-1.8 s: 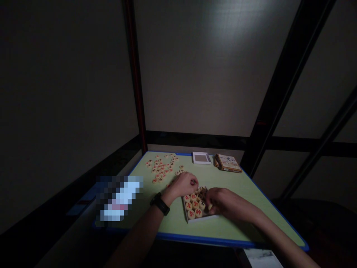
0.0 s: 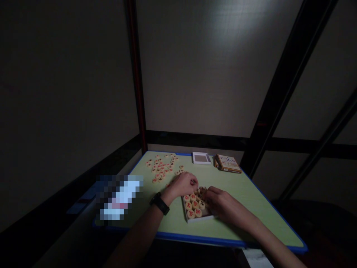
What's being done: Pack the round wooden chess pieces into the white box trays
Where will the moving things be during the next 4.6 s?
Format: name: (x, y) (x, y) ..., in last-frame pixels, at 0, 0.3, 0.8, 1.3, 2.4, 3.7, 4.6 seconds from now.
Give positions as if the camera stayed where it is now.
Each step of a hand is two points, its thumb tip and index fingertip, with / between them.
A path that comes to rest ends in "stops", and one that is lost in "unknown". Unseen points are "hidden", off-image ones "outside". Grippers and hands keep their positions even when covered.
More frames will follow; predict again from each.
left hand: (195, 185)/(198, 186) (195, 185)/(198, 186) (194, 176)/(195, 181) (170, 168)/(171, 166) (173, 170)/(173, 170) (174, 169)/(176, 165) (172, 165)/(174, 161)
right hand: (213, 205)/(205, 206) (213, 207)/(204, 203) (211, 199)/(206, 190) (203, 175)/(198, 175) (205, 178)/(200, 177) (204, 178)/(200, 178) (189, 169)/(179, 166)

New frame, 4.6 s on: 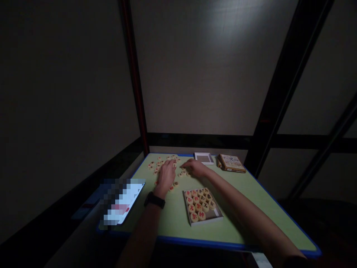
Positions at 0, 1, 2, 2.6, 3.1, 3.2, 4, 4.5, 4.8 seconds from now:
round wooden chess piece: hidden (197, 176) (199, 180) (209, 211) (209, 212) stops
round wooden chess piece: (183, 168) hidden (203, 179) (210, 194) (216, 208) (218, 207) (213, 207) stops
left hand: (174, 167)/(176, 163) (200, 179)/(198, 174) (202, 181)/(199, 176) (197, 170)/(199, 175) (198, 169)/(199, 176) (197, 169)/(199, 177) (198, 170)/(199, 177) (171, 174)/(173, 175) (161, 184)/(167, 183)

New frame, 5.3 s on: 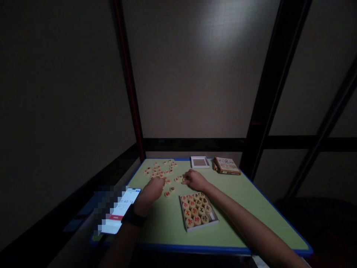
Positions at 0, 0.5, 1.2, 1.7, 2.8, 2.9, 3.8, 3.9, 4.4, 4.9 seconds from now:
round wooden chess piece: (185, 179) (190, 177) (193, 173) (190, 180) (190, 180) (190, 178) (189, 175) (192, 175) (212, 213) (215, 213)
round wooden chess piece: hidden (178, 179) (175, 171) (174, 180) (177, 179) (178, 179) (186, 175) (190, 178) hidden hidden
left hand: (159, 188)/(163, 188) (176, 181)/(181, 178) (176, 173)/(177, 169) (174, 182)/(176, 179) (179, 181)/(177, 180) (179, 180)/(178, 178) (187, 182)/(187, 171) (186, 180)/(186, 170) (187, 180)/(187, 173) (187, 180)/(188, 176)
right hand: (183, 183)/(185, 181) (188, 176)/(187, 175) (191, 177)/(188, 173) (192, 184)/(186, 179) (188, 184)/(185, 180) (190, 182)/(185, 178) (188, 177)/(186, 175) (192, 179)/(190, 177) (215, 218)/(206, 210) (212, 222)/(214, 213)

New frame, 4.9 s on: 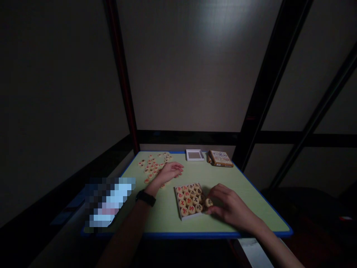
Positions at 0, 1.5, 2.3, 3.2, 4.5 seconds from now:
printed chess box lid: (221, 157) (221, 157) (220, 152) (192, 195) (197, 184)
round wooden chess piece: (209, 203) (207, 210) (206, 215) hidden hidden
left hand: (183, 172)/(183, 169) (173, 172)/(176, 167) (180, 191)/(178, 182) (180, 192)/(181, 186) (199, 200)/(191, 178)
right hand: (206, 210)/(207, 202) (204, 169)/(204, 172) (213, 164)/(214, 154) (181, 220)/(183, 196) (199, 201)/(193, 184)

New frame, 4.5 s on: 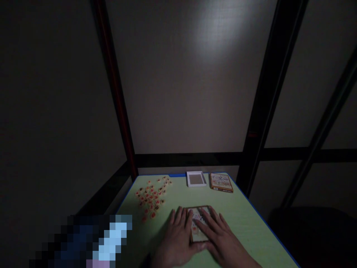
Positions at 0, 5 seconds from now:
printed chess box lid: (200, 223) (222, 194)
white box tray: (196, 179) (186, 227)
right hand: (203, 246)/(195, 222) (192, 245)/(183, 212)

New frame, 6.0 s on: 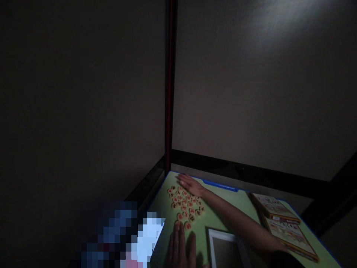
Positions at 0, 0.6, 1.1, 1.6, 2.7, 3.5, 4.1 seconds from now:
round wooden chess piece: hidden hidden hidden hidden (208, 202) (196, 190) (214, 200)
left hand: (202, 258)/(191, 233) outside/(195, 237) outside/(196, 244) outside/(196, 245) outside/(197, 246) stops
right hand: (180, 184)/(177, 179) (184, 192)/(181, 195) (180, 194)/(176, 196) (166, 200)/(165, 196) (212, 207)/(203, 207) (199, 196)/(192, 192) (215, 207)/(210, 203)

